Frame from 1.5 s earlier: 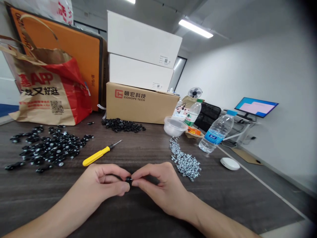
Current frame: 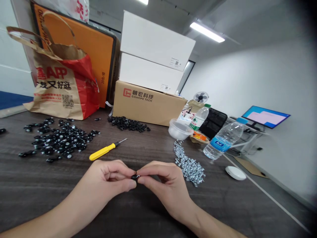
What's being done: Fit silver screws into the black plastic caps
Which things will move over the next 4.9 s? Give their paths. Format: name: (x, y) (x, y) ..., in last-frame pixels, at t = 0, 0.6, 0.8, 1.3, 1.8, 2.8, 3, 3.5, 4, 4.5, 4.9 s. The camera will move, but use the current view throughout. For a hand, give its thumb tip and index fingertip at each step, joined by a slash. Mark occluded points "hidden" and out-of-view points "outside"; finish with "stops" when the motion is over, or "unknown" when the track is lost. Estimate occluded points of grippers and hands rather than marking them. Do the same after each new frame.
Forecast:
black plastic cap: (134, 178) (134, 180) (134, 181) (135, 185) (137, 186) (135, 180) (133, 178) (133, 178) (135, 183) (134, 181) (133, 175)
small silver screw: (138, 177) (138, 179) (139, 180) (140, 183) (141, 187) hidden hidden hidden hidden (141, 177) (143, 176)
left hand: (137, 183)/(135, 179) (137, 184)/(137, 181) (139, 185)/(138, 185) (135, 186)/(139, 191) (138, 187)/(142, 196) (138, 183)/(137, 182) (135, 183)/(134, 177) (135, 182)/(134, 177) (138, 188)/(137, 182) (138, 185)/(137, 181) (138, 176)/(134, 175)
right hand: (137, 178)/(134, 176) (134, 181)/(137, 182) (137, 184)/(137, 186) (138, 186)/(139, 193) (134, 193)/(142, 191) (143, 173)/(136, 179) (140, 176)/(136, 177) (145, 171)/(138, 173) (142, 180)/(136, 183) (143, 179)/(135, 175) (146, 177)/(140, 180)

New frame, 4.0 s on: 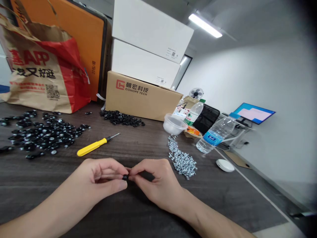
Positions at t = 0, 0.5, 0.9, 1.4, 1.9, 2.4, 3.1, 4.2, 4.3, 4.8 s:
black plastic cap: (125, 178) (125, 176) (124, 170) (125, 170) (125, 172) stops
small silver screw: hidden (132, 171) (135, 171) (139, 170) hidden hidden hidden (130, 172) stops
left hand: (128, 183)/(128, 177) (129, 180)/(128, 176) (129, 171)/(126, 170) (130, 172)/(127, 169) (128, 178)/(126, 172) (127, 177)/(128, 170) (128, 177)/(127, 171) stops
right hand: (134, 175)/(127, 178) (135, 173)/(126, 170) (137, 172)/(131, 175) (140, 174)/(132, 168) (132, 174)/(134, 178) (134, 171)/(130, 172) (130, 175)/(126, 175) (128, 174)/(126, 174) (128, 175)/(126, 175) (127, 176)/(125, 177)

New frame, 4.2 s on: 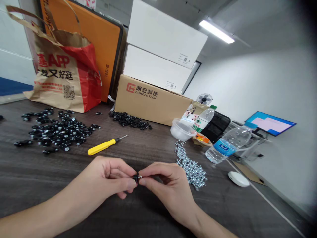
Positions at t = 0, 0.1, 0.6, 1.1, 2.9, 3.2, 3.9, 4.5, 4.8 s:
small silver screw: (140, 177) (140, 178) (140, 178) (139, 178) (140, 178) (140, 179) (141, 181) (142, 184) (142, 184)
left hand: (137, 184)/(136, 179) (137, 185)/(136, 179) (138, 183)/(137, 178) (138, 183)/(137, 177) (139, 179)/(139, 181) (142, 182)/(140, 183) (141, 182)/(143, 184) stops
right hand: (138, 179)/(136, 178) (137, 180)/(136, 179) (137, 181)/(135, 182) (137, 180)/(139, 182) (138, 179)/(139, 178) (137, 180)/(136, 182) (140, 185)/(140, 190) (142, 187)/(141, 195) (138, 190)/(142, 195)

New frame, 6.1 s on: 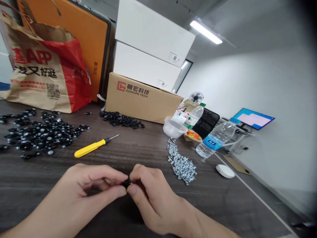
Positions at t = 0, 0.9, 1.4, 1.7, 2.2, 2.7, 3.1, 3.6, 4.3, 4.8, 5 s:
left hand: (126, 185)/(129, 183) (125, 184)/(129, 182) (127, 188)/(132, 186) (126, 187)/(132, 183) (126, 186)/(131, 182) (128, 189)/(128, 197) (125, 192)/(123, 200) (125, 191)/(125, 198) (124, 184)/(126, 189) (123, 187)/(127, 190) (117, 187)/(124, 191)
right hand: (127, 190)/(131, 193) (131, 184)/(131, 190) (129, 190)/(133, 197) (127, 186)/(130, 191) (130, 187)/(130, 189) (131, 178)/(136, 196) (130, 181)/(133, 197) (127, 192)/(131, 194) (130, 185)/(131, 189) (131, 191)/(129, 195) (129, 179)/(130, 199)

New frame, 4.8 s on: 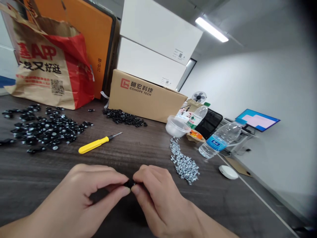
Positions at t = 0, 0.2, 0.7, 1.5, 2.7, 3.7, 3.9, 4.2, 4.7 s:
black plastic cap: (130, 184) (129, 183) (129, 180) (120, 180) (122, 180) (131, 185) (132, 189) (133, 190) (133, 187)
small silver screw: (134, 184) (134, 182) (134, 179) (124, 177) (118, 179) hidden hidden hidden hidden
left hand: (128, 185)/(131, 188) (122, 185)/(128, 189) (128, 182)/(131, 184) (115, 183)/(105, 191) (127, 183)/(123, 182) (131, 191)/(134, 183) (131, 193)/(137, 189) (132, 195)/(137, 193) (133, 191)/(137, 189)
right hand: (136, 189)/(134, 193) (134, 177)/(135, 197) (134, 183)/(132, 185) (175, 157)/(178, 158) (171, 151)/(172, 154) (133, 194)/(138, 188) (134, 200)/(139, 193) (133, 208)/(137, 196) (135, 195)/(139, 184)

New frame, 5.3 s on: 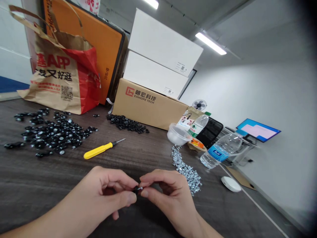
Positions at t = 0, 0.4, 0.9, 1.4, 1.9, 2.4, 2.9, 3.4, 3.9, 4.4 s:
black plastic cap: (136, 190) (136, 190) (135, 191) (136, 193) (137, 197) stops
small silver screw: (140, 188) (140, 189) (139, 189) (141, 191) (142, 194) hidden hidden hidden (142, 196) (142, 196)
left hand: (136, 196)/(139, 192) (137, 196)/(140, 193) (136, 198)/(138, 196) (137, 197)/(140, 199) (136, 201)/(148, 201) (136, 198)/(144, 201) (137, 202)/(148, 212) (137, 199)/(134, 215) (136, 199)/(133, 210) (134, 199)/(130, 214)
right hand: (138, 190)/(138, 185) (138, 191)/(136, 192) (142, 192)/(136, 190) (141, 194)/(138, 199) (140, 198)/(140, 198) (141, 198)/(143, 212) (142, 195)/(147, 216) (143, 195)/(142, 207) (141, 199)/(138, 205) (141, 202)/(141, 211)

